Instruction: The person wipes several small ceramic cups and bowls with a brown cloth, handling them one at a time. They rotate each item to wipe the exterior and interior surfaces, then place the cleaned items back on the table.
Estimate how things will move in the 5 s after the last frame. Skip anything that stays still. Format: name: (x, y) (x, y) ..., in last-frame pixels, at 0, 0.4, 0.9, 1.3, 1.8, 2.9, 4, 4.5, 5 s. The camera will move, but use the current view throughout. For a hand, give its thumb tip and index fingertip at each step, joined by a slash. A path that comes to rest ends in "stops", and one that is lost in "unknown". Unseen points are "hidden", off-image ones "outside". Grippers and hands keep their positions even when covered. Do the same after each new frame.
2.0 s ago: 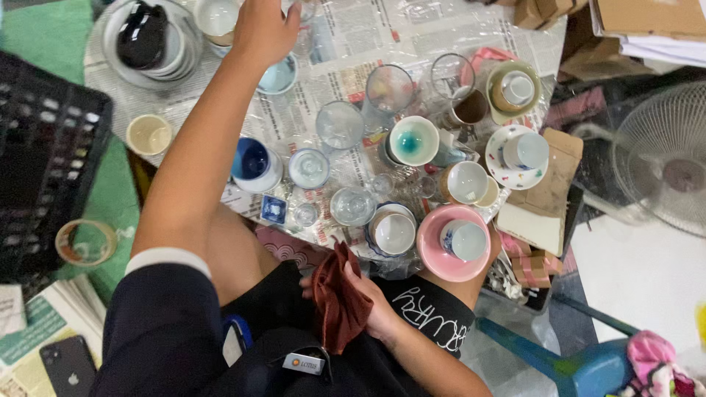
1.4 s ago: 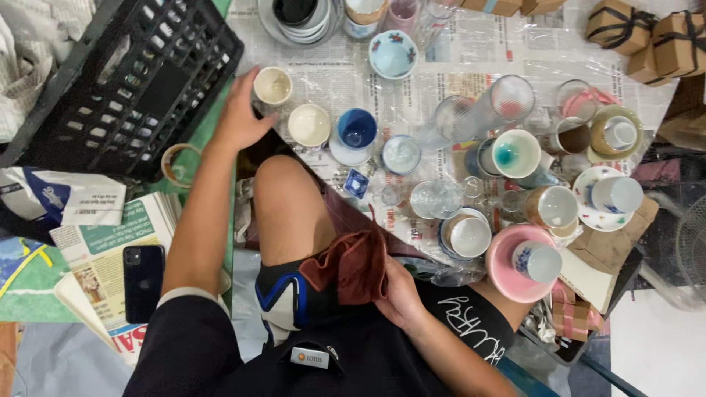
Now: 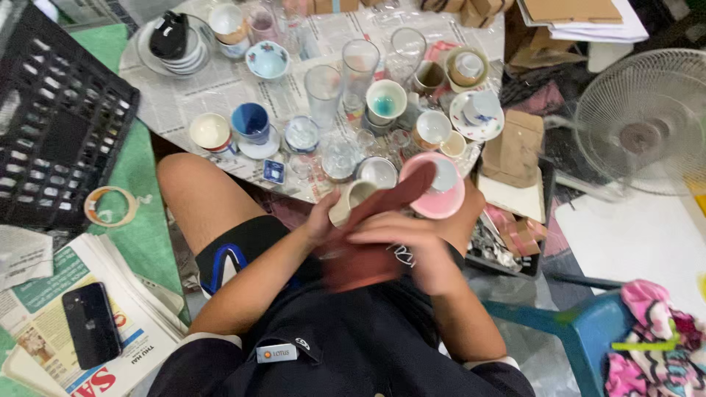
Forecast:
brown cloth: (370, 237) (337, 222) (396, 237) (393, 230) (376, 227) (397, 222) (383, 248) (402, 248) (410, 213)
cream ribbed cup: (353, 202) (349, 205) (371, 209) (365, 230) (359, 232) (366, 216) (368, 219) (364, 229) (341, 194)
left hand: (337, 187)/(369, 189) (348, 209)/(362, 204) (379, 214)/(378, 196) (362, 246)/(373, 206) (363, 226)/(381, 225) (364, 241)/(359, 194) (361, 216)/(372, 201) (362, 245)/(366, 202) (319, 191)/(343, 176)
right hand: (413, 251)/(367, 227) (358, 246)/(354, 223) (388, 262)/(374, 231) (402, 271)/(373, 230) (373, 266)/(375, 256) (399, 217)/(386, 201) (376, 248)/(372, 230) (376, 245)/(376, 228) (450, 209)/(429, 191)

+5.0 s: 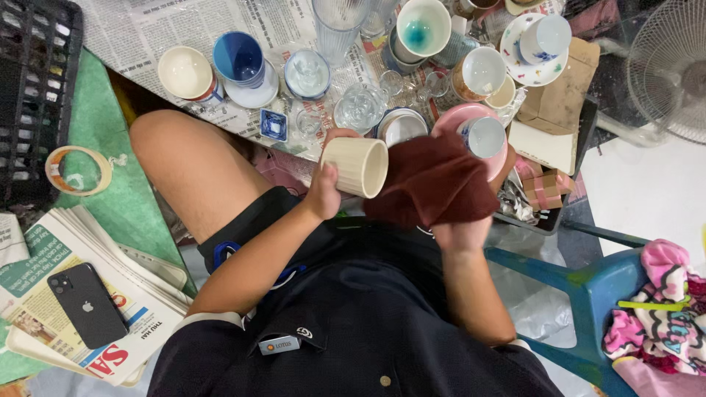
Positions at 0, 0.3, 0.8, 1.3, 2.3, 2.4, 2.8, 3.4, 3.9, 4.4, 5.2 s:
brown cloth: (432, 182) (382, 209) (361, 208) (358, 190) (370, 179) (357, 173) (355, 179) (384, 192) (370, 197) (362, 193) (397, 202)
cream ribbed cup: (355, 167) (362, 172) hidden hidden hidden hidden hidden (372, 187) (358, 202) (367, 194) (381, 181)
left hand: (330, 167)/(355, 140) (360, 171)/(392, 165) (363, 225)/(382, 201) (380, 205)/(386, 162) (333, 183)/(359, 133) (327, 161)/(366, 140) (334, 173)/(375, 150) (378, 205)/(368, 156) (365, 221)/(372, 155) (371, 183)/(379, 162) (390, 207)/(390, 158)
right hand: (481, 179)/(457, 155) (380, 228)/(379, 194) (379, 234)/(377, 203) (362, 207)/(408, 168) (473, 202)/(416, 173) (365, 210)/(366, 156) (361, 200)/(364, 163) (411, 176)/(390, 157) (380, 219)/(371, 173) (373, 196)/(367, 167) (414, 161)/(394, 158)

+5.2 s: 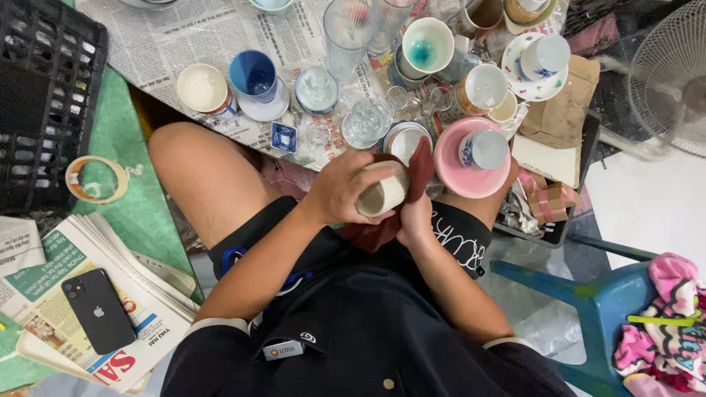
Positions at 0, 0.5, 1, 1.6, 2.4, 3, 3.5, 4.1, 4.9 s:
brown cloth: (397, 212) (411, 209) (457, 167) (387, 193) (395, 257) (380, 235) (426, 240) (450, 225) (373, 227)
cream ribbed cup: (382, 190) (375, 177) (363, 168) (363, 188) (380, 218) (386, 191) (392, 216) (375, 188) (381, 204)
left hand: (390, 214)/(390, 167) (376, 197)/(372, 138) (357, 177)/(366, 137) (354, 166)/(370, 161) (375, 239)/(390, 193) (381, 193)/(391, 173) (388, 246)/(391, 184) (368, 220)/(380, 153) (403, 237)/(399, 175)
right hand: (414, 171)/(394, 169) (401, 196)/(397, 186) (520, 143)/(478, 131) (384, 207)/(376, 198) (386, 245)/(377, 218) (390, 221)/(375, 203) (416, 212)/(406, 196) (465, 234)/(462, 181) (377, 241)/(408, 164)

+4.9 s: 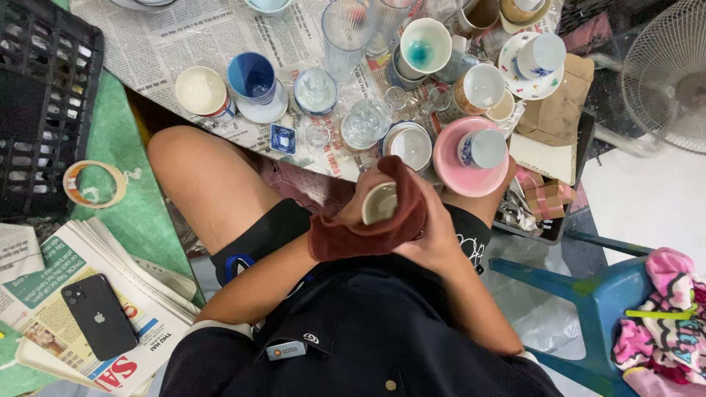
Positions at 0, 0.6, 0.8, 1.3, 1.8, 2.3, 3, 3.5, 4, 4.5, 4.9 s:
brown cloth: (373, 228) (371, 204) (376, 190) (358, 216) (395, 210) (349, 198) (353, 201) (368, 193) (347, 211) (355, 193) (376, 214)
cream ribbed cup: (381, 205) hidden hidden hidden (372, 210) hidden hidden hidden hidden hidden (373, 189)
left hand: (403, 238)/(398, 176) (384, 200)/(394, 175) (377, 195)/(387, 176) (403, 217)/(405, 186) (393, 219)/(384, 172) (388, 204)/(391, 173) (390, 196)/(388, 179) (384, 209)/(378, 165) (384, 201)/(390, 167) (372, 189)/(377, 162) (374, 193)/(386, 171)
right hand: (377, 242)/(408, 165) (381, 217)/(401, 177) (382, 213)/(408, 172) (378, 228)/(378, 211) (403, 193)/(391, 183) (362, 220)/(359, 195) (381, 196)/(370, 183) (405, 180)/(389, 160) (360, 216)/(349, 190) (383, 196)/(374, 184) (413, 172)/(391, 168)

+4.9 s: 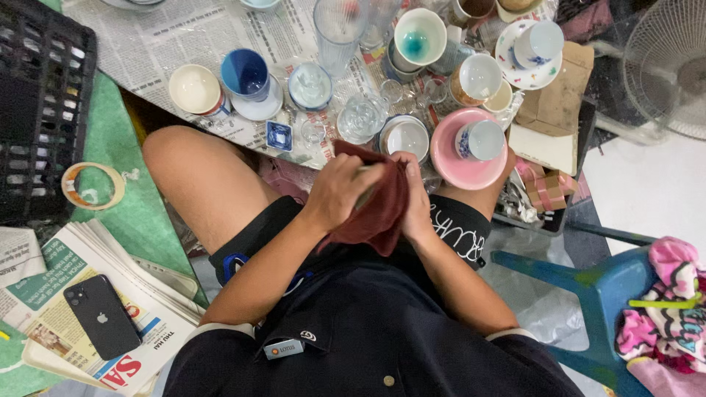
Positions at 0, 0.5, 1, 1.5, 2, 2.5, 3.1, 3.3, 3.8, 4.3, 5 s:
brown cloth: (375, 207) (401, 222) (440, 200) (396, 209) (406, 214) (423, 192) (346, 232) (343, 225) (338, 217) (339, 217) (346, 222)
cream ribbed cup: (371, 182) (394, 186) (374, 173) (368, 196) (382, 202) (355, 157) outside outside outside outside outside
blue tapered cup: (245, 75) (245, 75) (245, 75) (245, 75) (245, 75) (245, 75) (245, 75) (245, 75) (245, 75) (245, 75) (257, 63)
left hand: (372, 186)/(384, 163) (399, 214)/(388, 161) (375, 202)/(365, 151) (359, 192)/(378, 173) (384, 222)/(382, 174) (347, 196)/(336, 135) outside outside outside outside (263, 89)/(253, 27)
right hand: (412, 164)/(389, 160) (410, 173)/(390, 170) (491, 157)/(465, 138) (386, 233)/(380, 230) (390, 217)/(382, 184) (460, 183)/(424, 163) (352, 238)/(337, 223) (348, 230)/(337, 218) (344, 228)/(334, 222) (347, 225)/(336, 213) (361, 221)/(346, 200)

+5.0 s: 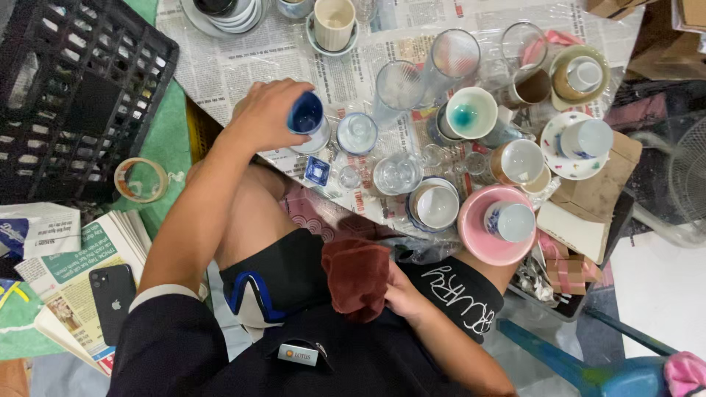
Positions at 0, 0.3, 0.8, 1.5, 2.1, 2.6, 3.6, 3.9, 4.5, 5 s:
brown cloth: (355, 277) (380, 287) (480, 267) (434, 279) (416, 289) (444, 281) (430, 297) (439, 286) (443, 289) (399, 247)
blue tapered cup: (306, 115) (286, 103) (400, 226) (396, 263) (402, 272) (411, 267) (394, 270) (397, 276) (389, 270) (360, 231)
left hand: (306, 140)/(310, 85) (274, 124)/(274, 54) (387, 257)/(395, 205) (393, 255)/(396, 245) (399, 292)/(407, 250) (399, 294)/(411, 245) (391, 264)/(399, 249) (395, 289)/(405, 256) (378, 298)/(390, 248) (391, 240)/(403, 232)
right hand: (370, 281)/(360, 253) (403, 278)/(379, 248) (523, 276)/(500, 230) (413, 294)/(401, 278) (413, 282)/(401, 267) (440, 278)/(427, 263) (406, 300)/(407, 289) (406, 292)/(400, 272) (475, 273)/(448, 246) (415, 296)/(411, 281)

